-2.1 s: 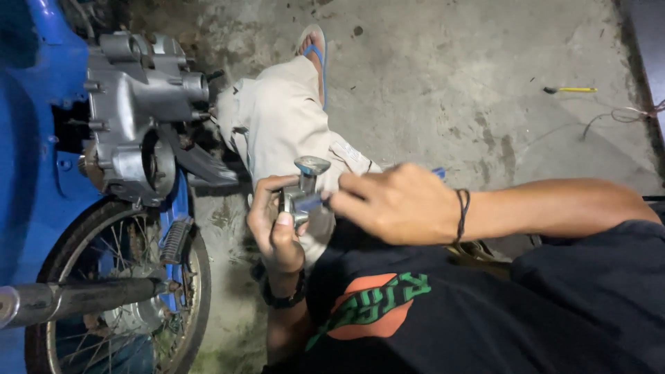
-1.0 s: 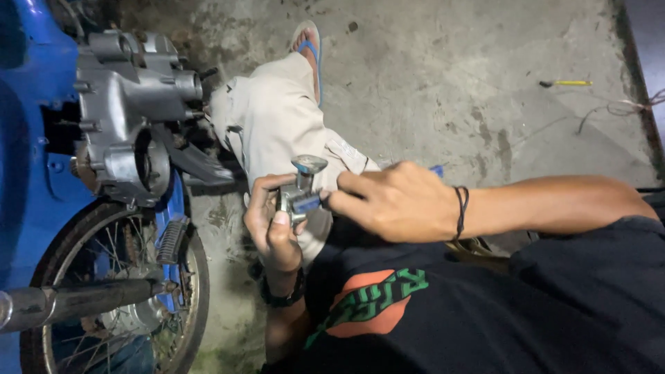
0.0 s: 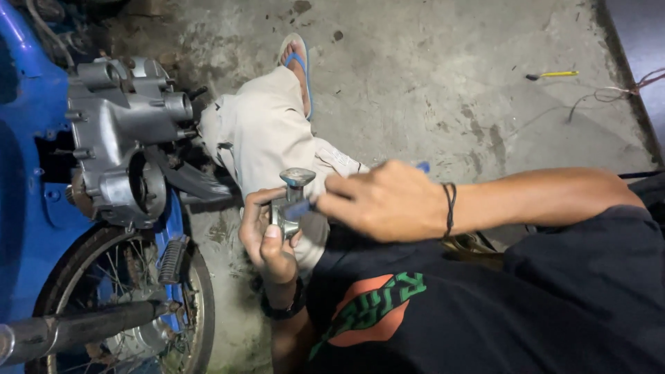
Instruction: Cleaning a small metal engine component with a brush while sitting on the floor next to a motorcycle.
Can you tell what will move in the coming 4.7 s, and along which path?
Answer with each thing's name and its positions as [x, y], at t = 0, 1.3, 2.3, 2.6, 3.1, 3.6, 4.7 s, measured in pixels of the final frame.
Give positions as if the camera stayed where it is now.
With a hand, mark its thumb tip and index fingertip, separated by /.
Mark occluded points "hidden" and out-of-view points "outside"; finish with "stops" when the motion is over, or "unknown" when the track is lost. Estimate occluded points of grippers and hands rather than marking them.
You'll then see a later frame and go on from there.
small silver metal engine part: [290, 201] [287, 212] [288, 214] [288, 216] [286, 220] stops
blue toothbrush: [302, 208] [299, 198] [304, 202] [301, 225] [302, 234] [300, 233] [299, 208]
left hand: [276, 223]/[286, 190] [273, 235]/[280, 197] [272, 239]/[280, 201] [273, 243]/[281, 204] [269, 246]/[278, 206] stops
right hand: [335, 200]/[333, 198] [341, 199]/[324, 188] [340, 212]/[326, 203] [338, 223]/[322, 210] [336, 225]/[321, 215] [336, 224]/[322, 214] [336, 212]/[322, 203]

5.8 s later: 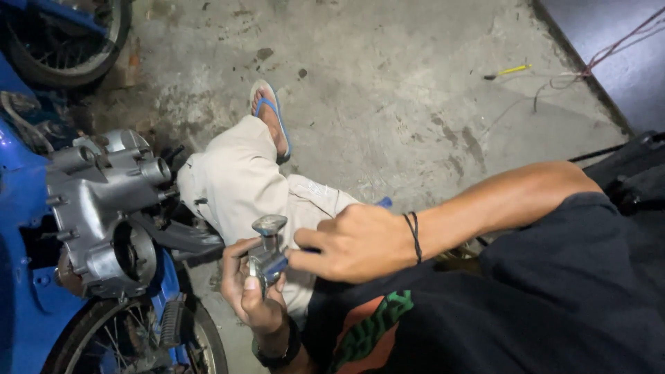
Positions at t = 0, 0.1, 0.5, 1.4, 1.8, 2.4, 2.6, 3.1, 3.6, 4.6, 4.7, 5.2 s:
small silver metal engine part: [266, 250] [264, 250] [263, 247] [266, 236] [256, 229] [220, 235] [216, 235] [215, 227] [204, 221] [210, 210] [214, 209] [220, 206]
blue toothbrush: [279, 264] [273, 237] [278, 258] [276, 238] [269, 213] [269, 231] [264, 232] [259, 218] [239, 190] [238, 175] [248, 209] [250, 212]
left hand: [251, 277]/[257, 237] [252, 276]/[254, 236] [248, 274]/[255, 234] [254, 257]/[264, 219] [252, 254]/[255, 217] [210, 265]/[221, 219] [203, 267]/[217, 218] [207, 261]/[211, 218] [196, 253]/[200, 214] [196, 228]/[205, 200] [193, 228]/[205, 198] [195, 230]/[212, 195]
right hand: [311, 243]/[294, 240] [311, 236]/[293, 228] [310, 239]/[294, 234] [303, 231]/[306, 228] [299, 216]/[304, 213] [296, 206]/[301, 204] [290, 221]/[303, 220] [282, 201]/[290, 197] [267, 191]/[263, 187] [276, 183]/[267, 171] [273, 195]/[269, 185] [277, 194]/[275, 190]

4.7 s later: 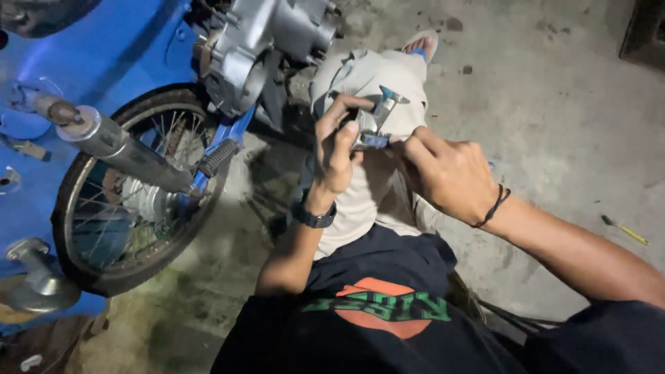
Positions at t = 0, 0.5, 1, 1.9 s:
blue toothbrush: [380, 141] [387, 147] [389, 147] [410, 111]
left hand: [351, 118]/[371, 102] [351, 121]/[377, 105] [354, 131]/[374, 112] [364, 136]/[375, 113]
right hand: [410, 150]/[419, 141] [422, 153]/[428, 151] [423, 152]/[423, 148] [430, 144]/[437, 140]

